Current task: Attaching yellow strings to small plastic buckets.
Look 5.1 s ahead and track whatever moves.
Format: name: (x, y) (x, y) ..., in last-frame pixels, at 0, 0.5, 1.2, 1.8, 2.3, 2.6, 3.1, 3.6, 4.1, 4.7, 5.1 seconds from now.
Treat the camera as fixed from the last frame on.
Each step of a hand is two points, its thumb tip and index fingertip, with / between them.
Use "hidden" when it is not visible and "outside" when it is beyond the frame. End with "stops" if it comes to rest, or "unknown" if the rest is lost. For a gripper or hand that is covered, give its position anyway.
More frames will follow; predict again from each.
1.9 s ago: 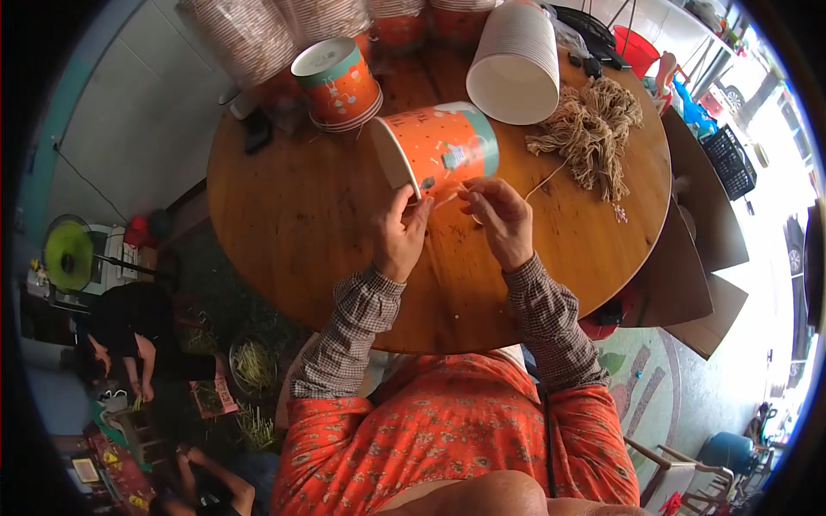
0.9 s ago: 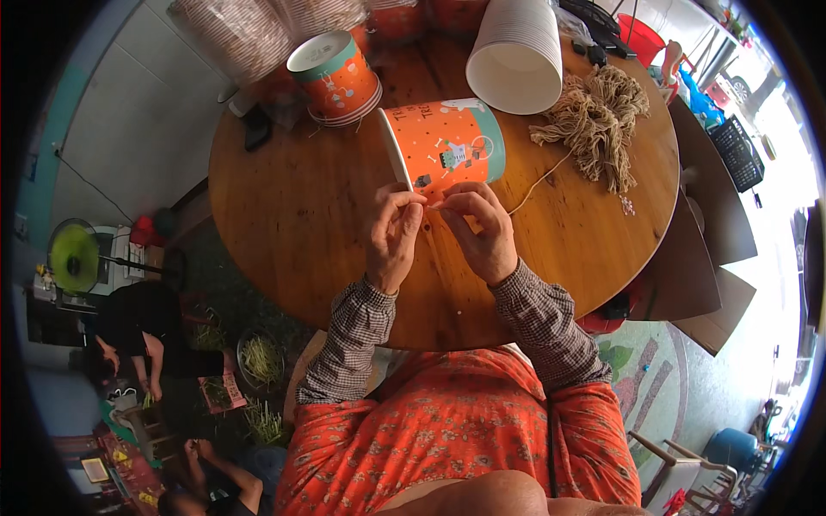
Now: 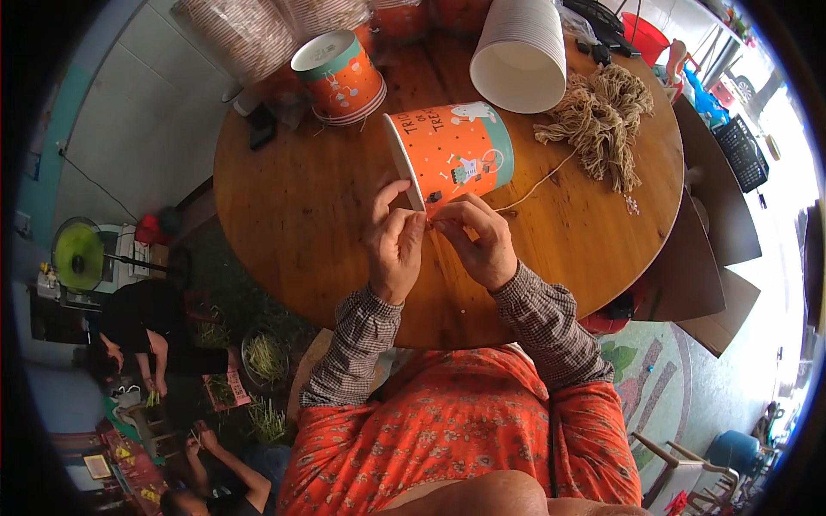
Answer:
orange trick-or-treat bucket: (448, 154) (449, 156) (448, 157) (439, 150) (432, 154) (426, 152) (431, 153) (433, 154) (448, 160) (442, 151) (441, 151)
yellow string: (510, 206) (509, 208) (508, 208) (512, 208) (516, 206) (515, 210) (525, 192) (533, 213) (540, 222) (513, 226) (504, 235)
left hand: (421, 214)/(419, 220) (421, 227)/(421, 226) (424, 225)/(415, 220) (435, 220)/(431, 204) (438, 217)/(440, 207) (417, 216)/(413, 210) (465, 202)/(466, 201) (466, 203)/(465, 195) (488, 223)/(494, 212) (493, 217)/(490, 199) (489, 207)/(485, 200)
right hand: (441, 226)/(439, 218) (437, 238)/(442, 225) (439, 231)/(444, 227) (451, 218)/(455, 212) (454, 213)/(458, 210) (447, 230)/(457, 214) (468, 217)/(480, 201) (495, 236)/(502, 223) (509, 240)/(511, 231) (517, 216)/(519, 208) (506, 226)/(511, 215)

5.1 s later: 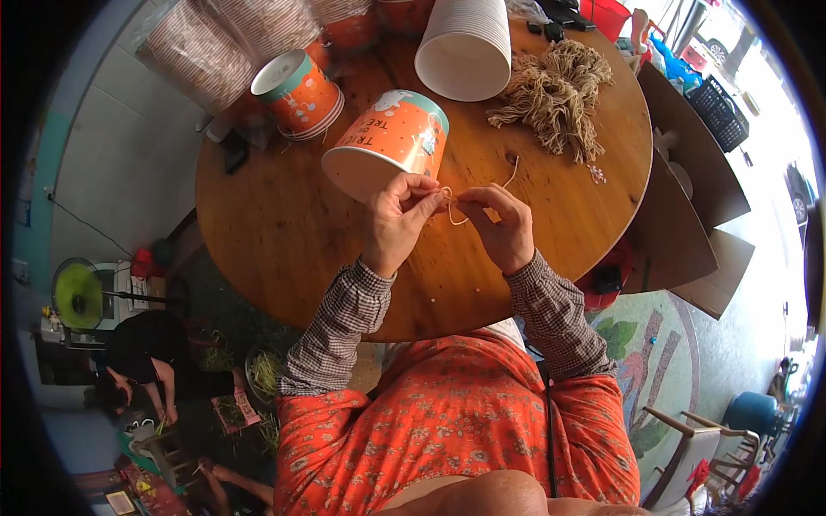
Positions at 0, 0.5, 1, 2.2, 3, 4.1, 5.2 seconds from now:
orange trick-or-treat bucket: (388, 147) (390, 145) (396, 147) (392, 146) (397, 152) (388, 151) (417, 157)
yellow string: (460, 217) (453, 209) (453, 209) (447, 207) (440, 213) (449, 205) (470, 233)
left hand: (440, 192)/(437, 186) (433, 209)/(426, 203) (432, 202)/(443, 203) (436, 210)/(435, 208) (423, 210)/(430, 210) (433, 215)/(431, 216) (463, 223)/(466, 201)
right hand: (462, 208)/(465, 197) (454, 200)/(457, 196) (456, 219)/(458, 211) (450, 219)/(452, 213) (444, 217)/(444, 208) (469, 203)/(466, 204) (476, 214)/(478, 204)

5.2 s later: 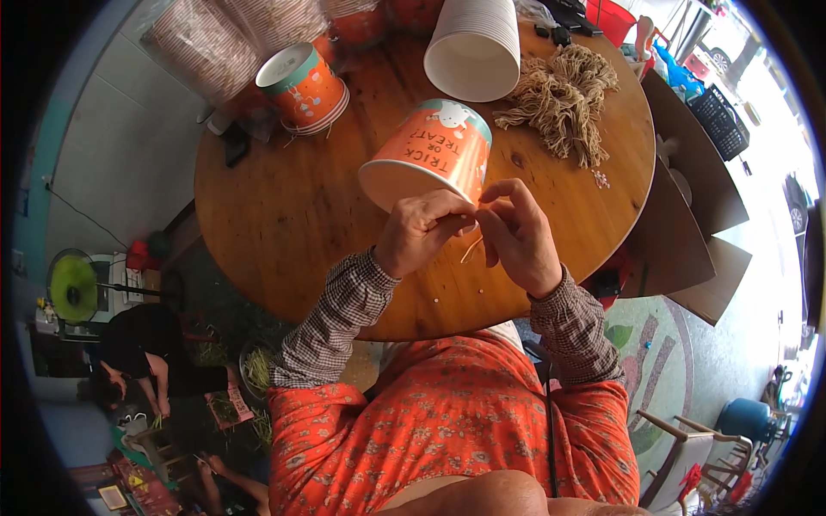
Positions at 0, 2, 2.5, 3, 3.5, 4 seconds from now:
orange trick-or-treat bucket: (427, 157) (430, 184) (393, 206) stops
yellow string: (475, 236) (531, 152) (455, 170) (453, 181) (483, 205) (473, 237)
left hand: (468, 225)/(472, 203) (362, 194)/(368, 188) (386, 195)/(387, 181) (487, 242)/(489, 228) (493, 233)/(501, 219) (486, 236)/(461, 236)
right hand: (482, 217)/(484, 207) (598, 142)/(590, 136) (521, 207)/(525, 197) (481, 280)/(476, 269) (502, 229)/(498, 218) (489, 241)/(491, 230)

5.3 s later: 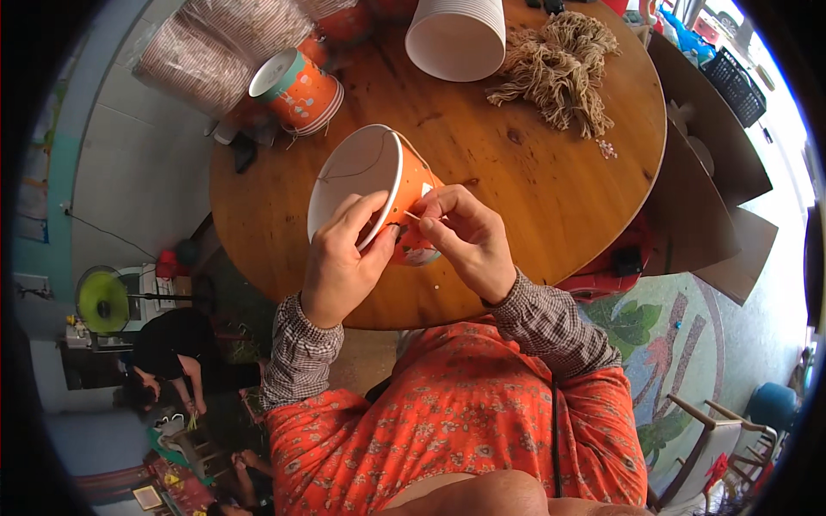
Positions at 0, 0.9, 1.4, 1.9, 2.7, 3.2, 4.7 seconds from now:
orange trick-or-treat bucket: (377, 196) (382, 196) (375, 205) (360, 208) (362, 205) (367, 205) (367, 210)
yellow string: (395, 135) (414, 138) (456, 168) (422, 218) (420, 208) (428, 210) (391, 207)
left hand: (391, 228)/(388, 197) (410, 230)/(412, 215) (412, 230)/(410, 227) (399, 212)/(410, 216) (416, 214)/(422, 216) (421, 217)/(429, 215) (394, 234)/(392, 224)
right hand: (425, 223)/(426, 222) (431, 226)/(435, 224) (477, 205)/(477, 193) (436, 224)/(428, 211) (451, 223)/(449, 202) (444, 213)/(443, 207) (418, 242)/(415, 232)

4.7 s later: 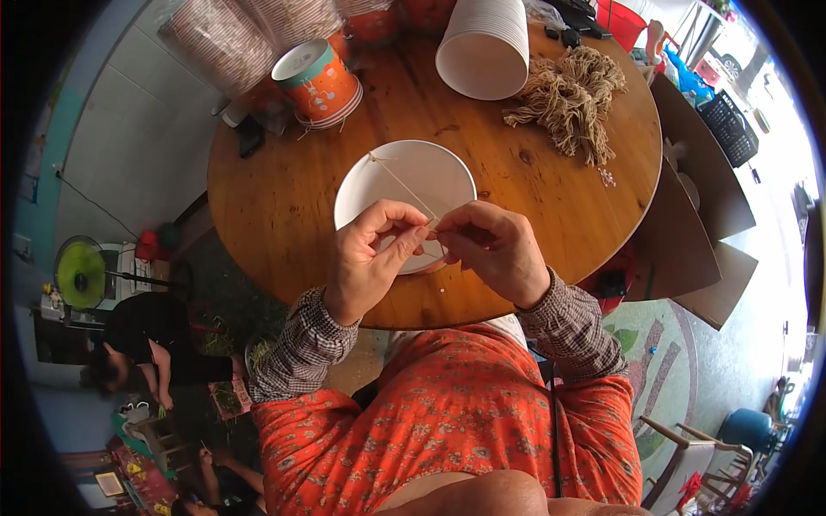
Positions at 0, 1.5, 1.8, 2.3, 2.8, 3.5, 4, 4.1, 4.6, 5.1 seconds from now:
orange trick-or-treat bucket: (405, 204) (405, 204) (401, 203) (419, 174) (445, 171) (442, 177) (446, 162) (446, 158) (451, 160) (404, 146)
yellow string: (422, 204) (423, 197) (427, 193) (442, 178) (454, 161) (455, 172) (515, 159) (512, 154) (500, 119) (430, 201)
left hand: (423, 230)/(421, 221) (421, 223)/(432, 223) (430, 241)/(431, 233) (413, 250)/(415, 235) (414, 211)/(410, 204) (428, 223)/(421, 217) (450, 229)/(453, 221) (444, 222)/(451, 212) (434, 226)/(445, 214) (410, 199)/(413, 189)
right hand: (444, 240)/(441, 232) (443, 242)/(440, 220) (456, 228)/(454, 221) (452, 219)/(457, 213) (442, 205)/(434, 189) (485, 172)/(469, 145) (535, 160)/(528, 141) (518, 180)/(509, 166) (508, 148)/(496, 121) (479, 194)/(471, 167)

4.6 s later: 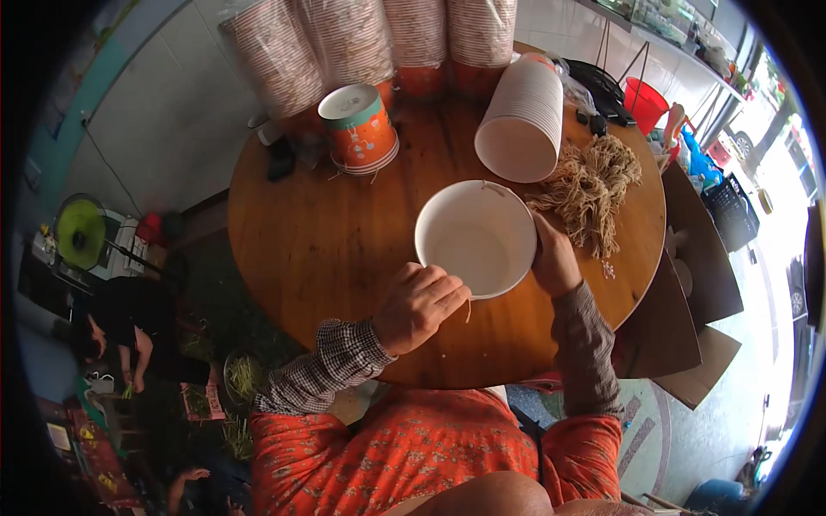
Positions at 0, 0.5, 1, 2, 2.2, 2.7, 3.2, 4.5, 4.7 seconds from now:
orange trick-or-treat bucket: (475, 240) (437, 220) (350, 91) (357, 121) stops
yellow string: (527, 213) (450, 276) hidden hidden hidden hidden hidden hidden hidden
left hand: (451, 300)/(463, 290) (432, 270)/(437, 262) (326, 129)/(326, 131) (354, 157)/(343, 128) (365, 159)/(357, 133) (352, 178)/(354, 162) (377, 165)/(372, 146) (412, 231)/(413, 223) (411, 230)/(413, 224)
right hand: (526, 234)/(520, 207) (492, 271)/(489, 245) (505, 268)/(502, 246) (495, 278)/(494, 256) (502, 278)/(499, 260) (490, 273)/(487, 259) (503, 274)/(501, 261) (564, 207)/(565, 201) (565, 207)/(565, 202)

